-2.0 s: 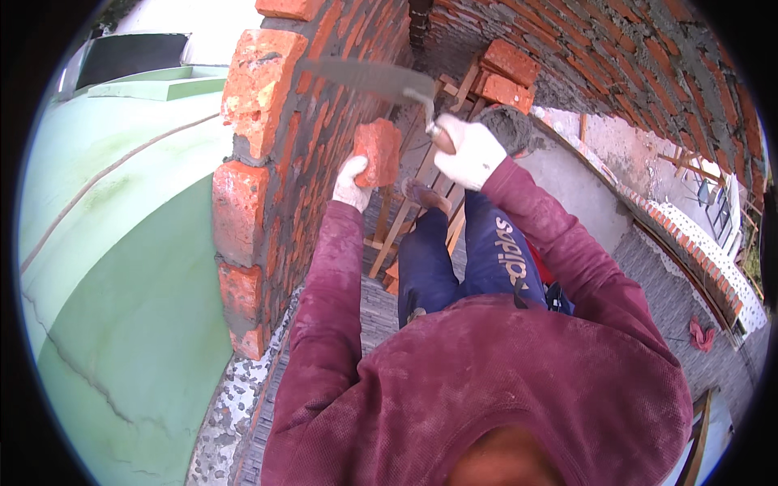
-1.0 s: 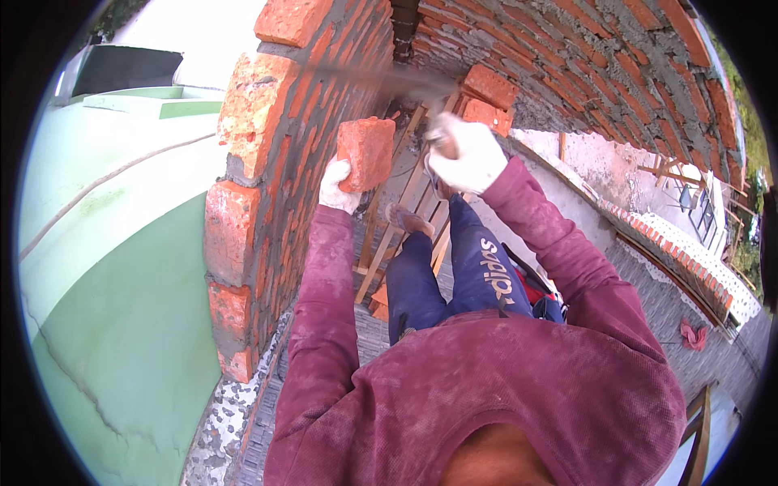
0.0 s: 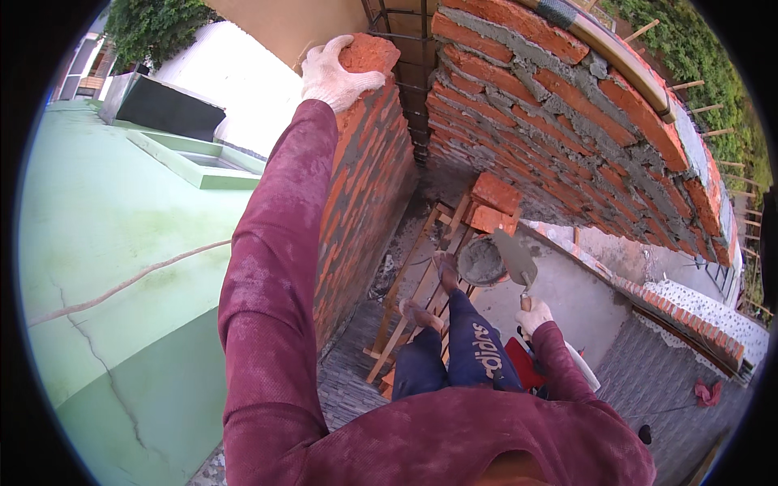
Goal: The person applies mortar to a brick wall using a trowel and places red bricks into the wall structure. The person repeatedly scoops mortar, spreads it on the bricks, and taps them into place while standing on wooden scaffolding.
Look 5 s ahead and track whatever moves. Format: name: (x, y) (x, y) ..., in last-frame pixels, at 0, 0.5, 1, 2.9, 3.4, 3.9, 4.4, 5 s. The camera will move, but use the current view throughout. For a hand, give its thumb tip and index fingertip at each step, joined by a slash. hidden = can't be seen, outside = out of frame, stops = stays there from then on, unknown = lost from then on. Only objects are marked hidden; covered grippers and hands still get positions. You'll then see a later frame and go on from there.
steel trowel with wooden handle: (519, 267) (521, 278) (509, 273) (396, 18) (396, 4) (379, 30) (512, 237) (509, 250)
left hand: (378, 82)/(347, 38) (385, 81)/(356, 48) (390, 82)/(361, 50) (373, 114)/(350, 77) (362, 132)/(338, 95) (358, 138)/(327, 116) (404, 326)/(393, 299) (425, 383)/(416, 367)
right hand: (520, 312)/(524, 308) (525, 321)/(527, 318) (514, 316)/(518, 314) (357, 62)/(354, 46) (353, 44)/(356, 37) (324, 88)/(333, 77) (517, 277)/(529, 271) (521, 268)/(522, 263)

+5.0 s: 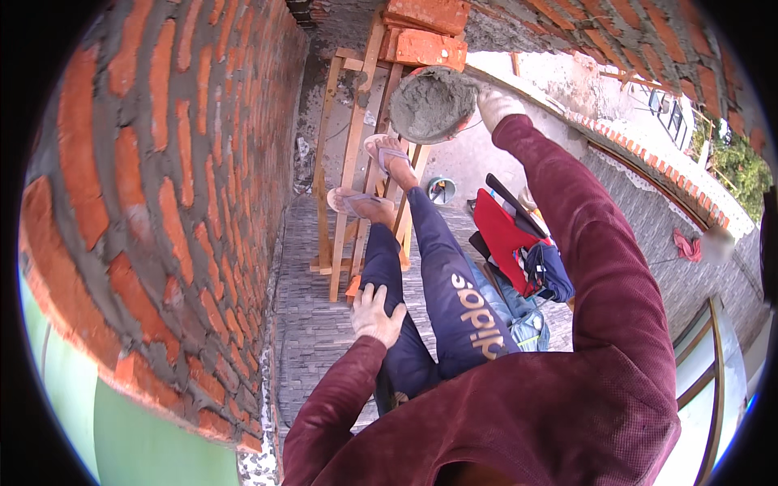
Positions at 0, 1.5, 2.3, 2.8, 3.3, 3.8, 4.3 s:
steel trowel with wooden handle: (462, 85) (457, 152) hidden hidden hidden hidden hidden
left hand: (404, 308)/(382, 287) (302, 449)/(258, 444) unknown
right hand: (488, 107)/(487, 101) (457, 240)/(462, 219) unknown

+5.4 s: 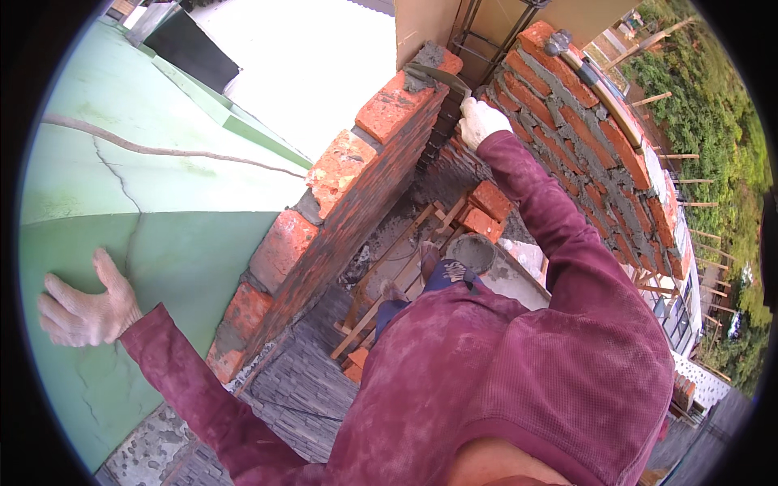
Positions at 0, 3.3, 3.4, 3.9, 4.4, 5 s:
steel trowel with wooden handle: (447, 80) (463, 238) (450, 194) (421, 70) (438, 92) (462, 75)
right hand: (465, 118)/(471, 109) (450, 273)/(452, 270) (439, 240)/(440, 236) (412, 93)/(399, 90) (444, 117)/(443, 128) (477, 87)/(481, 102)

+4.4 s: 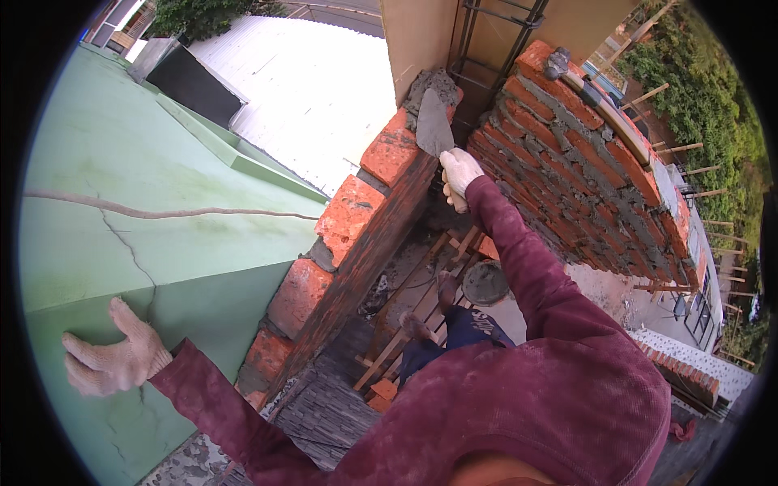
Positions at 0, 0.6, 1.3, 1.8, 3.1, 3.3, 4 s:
steel trowel with wooden handle: (434, 131) (456, 109) (447, 127) (423, 164) (479, 295) (482, 290) (488, 298)
left hand: (101, 292)/(64, 328) (99, 294)/(68, 329) (100, 292)/(67, 328) (99, 294)/(67, 333) (428, 400)/(420, 383) (429, 396)/(422, 379) (339, 350)/(304, 330)
right hand: (443, 156)/(443, 168) (474, 121)/(478, 136) (472, 152)/(469, 162) (431, 185)/(421, 193) (479, 315)/(482, 313) (472, 305)/(474, 305) (477, 325)/(480, 321)

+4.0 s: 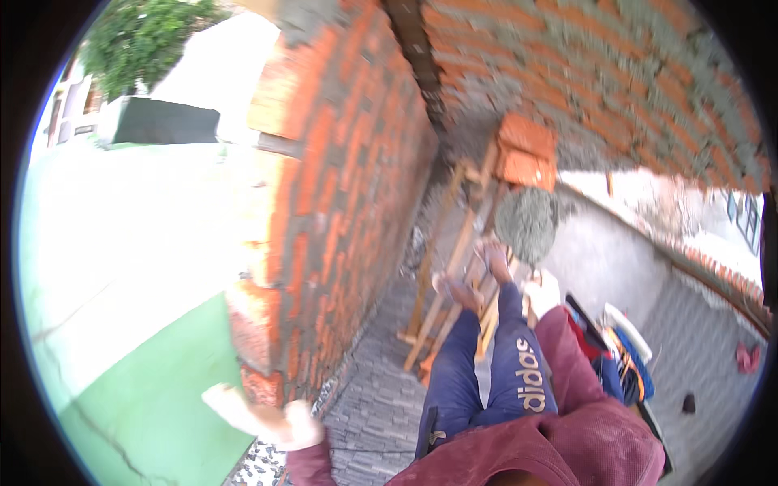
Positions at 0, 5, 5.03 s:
steel trowel with wooden handle: (530, 237) (552, 239) (546, 243)
left hand: (289, 398)/(226, 389) (454, 221)/(457, 187) (472, 204)/(478, 177)
right hand: (521, 278)/(524, 271) (529, 260)/(533, 260) (519, 266)/(524, 267)

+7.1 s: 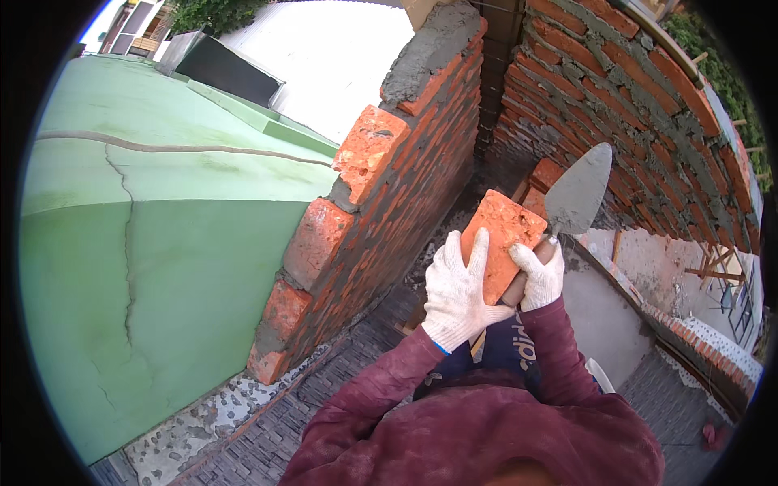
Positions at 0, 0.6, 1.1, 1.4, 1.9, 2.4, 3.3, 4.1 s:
steel trowel with wooden handle: (574, 203) (570, 194) (565, 214) (587, 80) outside hidden hidden hidden
full-size red brick: (500, 241) (448, 28) (451, 25) (451, 23) (454, 25) (454, 27) (454, 29) (448, 31)
left hand: (505, 308)/(479, 229) (448, 58)/(431, 13) (452, 47)/(438, 10) (455, 46)/(439, 9) (453, 57)/(440, 24) (448, 55)/(438, 23) (438, 68)/(418, 33) (438, 61)/(421, 29)
right hand: (517, 246)/(531, 231) (562, 243)/(569, 242) (570, 252)/(574, 255) (589, 144)/(579, 143) outside outside outside outside

